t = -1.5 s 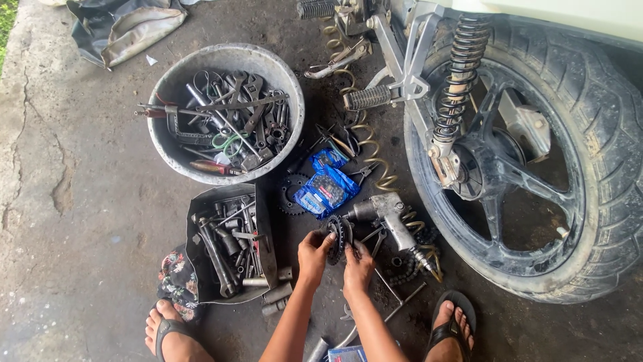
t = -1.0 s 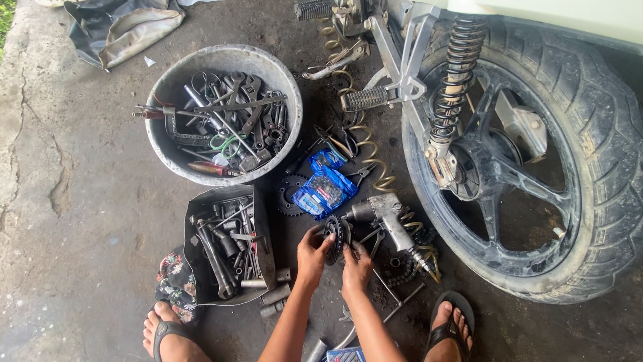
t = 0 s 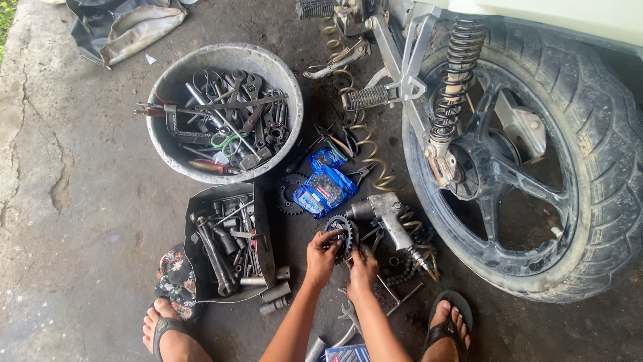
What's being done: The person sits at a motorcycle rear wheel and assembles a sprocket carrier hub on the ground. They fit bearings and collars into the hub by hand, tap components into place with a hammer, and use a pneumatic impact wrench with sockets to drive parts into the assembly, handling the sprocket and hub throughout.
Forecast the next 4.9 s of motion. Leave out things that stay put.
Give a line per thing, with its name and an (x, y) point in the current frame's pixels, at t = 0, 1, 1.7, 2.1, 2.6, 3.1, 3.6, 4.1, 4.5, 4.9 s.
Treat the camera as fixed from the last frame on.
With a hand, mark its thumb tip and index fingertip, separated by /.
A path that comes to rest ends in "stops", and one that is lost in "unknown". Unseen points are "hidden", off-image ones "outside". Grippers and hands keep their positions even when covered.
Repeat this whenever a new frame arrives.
black sprocket carrier hub: (341, 237) (327, 237) (321, 240) stops
dark square tool container: (229, 242) (241, 240) (181, 261) (178, 268) stops
left hand: (342, 240)/(341, 232) (208, 236)/(193, 233) (139, 277)/(131, 277) (285, 232)/(282, 230) (297, 241)/(296, 248) (296, 242)/(295, 250) (296, 242)/(294, 250) (296, 242)/(294, 251) (289, 235)/(284, 233) (329, 238)/(326, 227)
right hand: (353, 247)/(354, 241) (347, 246)/(345, 243) (353, 243)/(354, 237) (344, 246)/(343, 246) (344, 242)/(341, 247) (343, 242)/(339, 247) (342, 242)/(340, 248) (342, 241)/(340, 246) (361, 231)/(359, 234) (388, 209)/(397, 205)

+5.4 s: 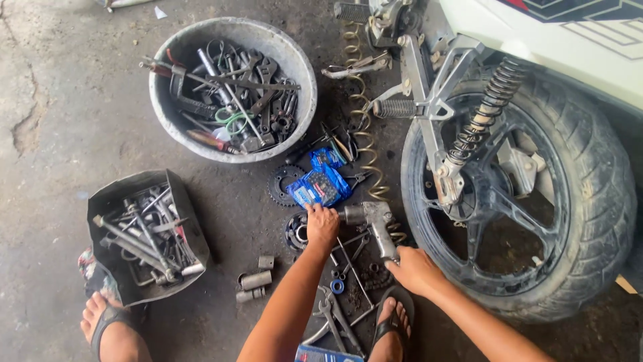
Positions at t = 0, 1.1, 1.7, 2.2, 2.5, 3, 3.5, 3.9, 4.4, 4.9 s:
black sprocket carrier hub: (299, 232) (299, 232) (299, 232) (299, 232) (299, 232) (299, 232) (318, 227) (315, 229) (308, 233) (309, 233)
silver pneumatic impact wrench: (375, 216) (371, 211) (382, 241) (383, 245) (376, 248) (382, 263) (357, 232) (347, 231) (339, 231) (344, 234)
small impact socket: hidden (295, 200) (314, 222) (320, 225) (318, 231) (333, 255) hidden hidden hidden hidden
left hand: (331, 219)/(328, 214) (293, 200)/(293, 195) (313, 224)/(316, 219) (321, 229)/(324, 218) (319, 235)/(324, 225) (325, 258)/(325, 241) (322, 239)/(322, 223) (320, 239)/(320, 225) (320, 251)/(296, 209) (321, 250)/(293, 212)
right hand: (388, 264)/(396, 259) (372, 235)/(372, 236) (383, 272)/(384, 254) (383, 277)/(386, 257) (379, 277)/(385, 251) (372, 291)/(372, 283) (350, 254)/(361, 264) (342, 253)/(354, 256) (335, 252)/(356, 262) (337, 257)/(351, 261)

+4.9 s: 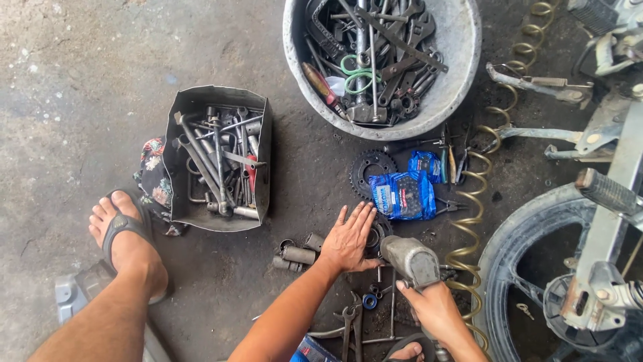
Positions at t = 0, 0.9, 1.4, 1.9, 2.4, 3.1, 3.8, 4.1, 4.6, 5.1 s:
silver pneumatic impact wrench: (414, 260) (413, 258) (423, 263) (403, 253) (387, 247) (380, 243) (418, 233) (416, 231) (405, 233) (417, 246)
left hand: (382, 264)/(371, 207) (382, 262)/(369, 206) (386, 259)/(390, 227) (360, 242)/(361, 226) (364, 254)/(365, 212) (362, 269)/(361, 207) (380, 230)/(386, 215) (375, 231)/(385, 213) (387, 244)/(373, 191) (376, 233)/(384, 218)
right hand: (399, 284)/(410, 293) (398, 280)/(402, 283) (408, 289)/(413, 297) (389, 277)/(392, 282) (378, 272)/(383, 265) (372, 270)/(373, 255) (402, 257)/(406, 264) (402, 254)/(406, 259) (395, 258)/(403, 264) (402, 270)/(405, 275)

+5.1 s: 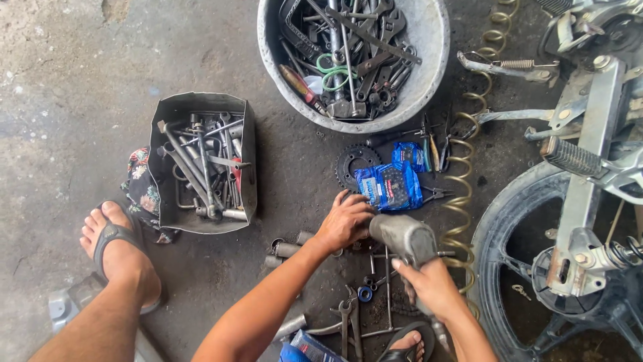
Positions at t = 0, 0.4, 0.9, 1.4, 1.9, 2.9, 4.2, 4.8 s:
silver pneumatic impact wrench: (407, 238) (399, 264) (382, 264) (381, 262) (404, 257) (444, 242) (453, 241) (453, 241)
left hand: (368, 230)/(374, 215) (360, 255)/(371, 241) (350, 253)/(366, 242) (373, 209)/(355, 207) (332, 213)/(329, 223) (373, 306)/(372, 302) (362, 232)/(371, 211) (331, 226)/(327, 214)
right hand: (394, 263)/(397, 268) (388, 289)/(392, 283) (375, 290)/(381, 278) (376, 291)/(381, 281) (390, 280)/(393, 291) (437, 262)/(433, 267) (378, 284)/(381, 279) (370, 305)/(374, 296)

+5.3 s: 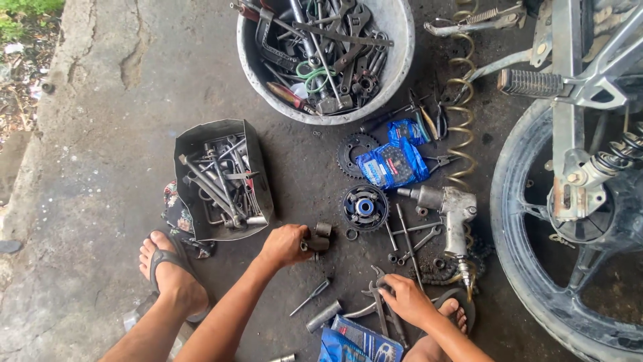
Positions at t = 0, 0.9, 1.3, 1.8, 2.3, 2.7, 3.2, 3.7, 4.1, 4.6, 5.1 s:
large steel socket: (315, 244) (394, 258) (374, 215) (362, 213) (383, 201) (381, 213) (370, 214) (372, 208) stops
left hand: (307, 253)/(304, 238) (274, 182)/(270, 176) (346, 214)/(337, 203) (348, 218)/(338, 211) (348, 219)/(337, 214) (348, 218)/(338, 214) (350, 220)/(339, 218) (352, 260)/(347, 251) (312, 346)/(312, 326) (321, 337)/(334, 314) (402, 270)/(401, 247)
right hand: (380, 289)/(382, 281) (392, 264)/(400, 249) (372, 226)/(382, 205) (364, 221)/(370, 201) (376, 210)/(385, 192) (378, 218)/(388, 200) (370, 217)/(378, 196) (397, 246)/(413, 218) (411, 324)/(412, 315) (399, 327)/(397, 316) (363, 302)/(361, 276)

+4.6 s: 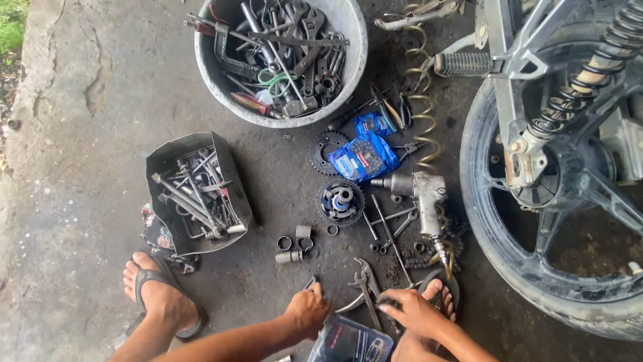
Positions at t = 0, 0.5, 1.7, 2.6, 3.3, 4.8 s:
steel hammer: hidden hidden (394, 201) (353, 200) (357, 209) (386, 195)
left hand: (312, 328)/(323, 305) (367, 246)/(365, 225) (344, 213)/(344, 191) (339, 207)/(335, 187) (341, 212)/(339, 191) (341, 213)/(340, 193)
right hand: (384, 308)/(383, 298) (342, 286)/(339, 262) (403, 242)/(414, 240) (366, 232)/(376, 236) (367, 241)/(378, 244) (378, 228)/(385, 214)

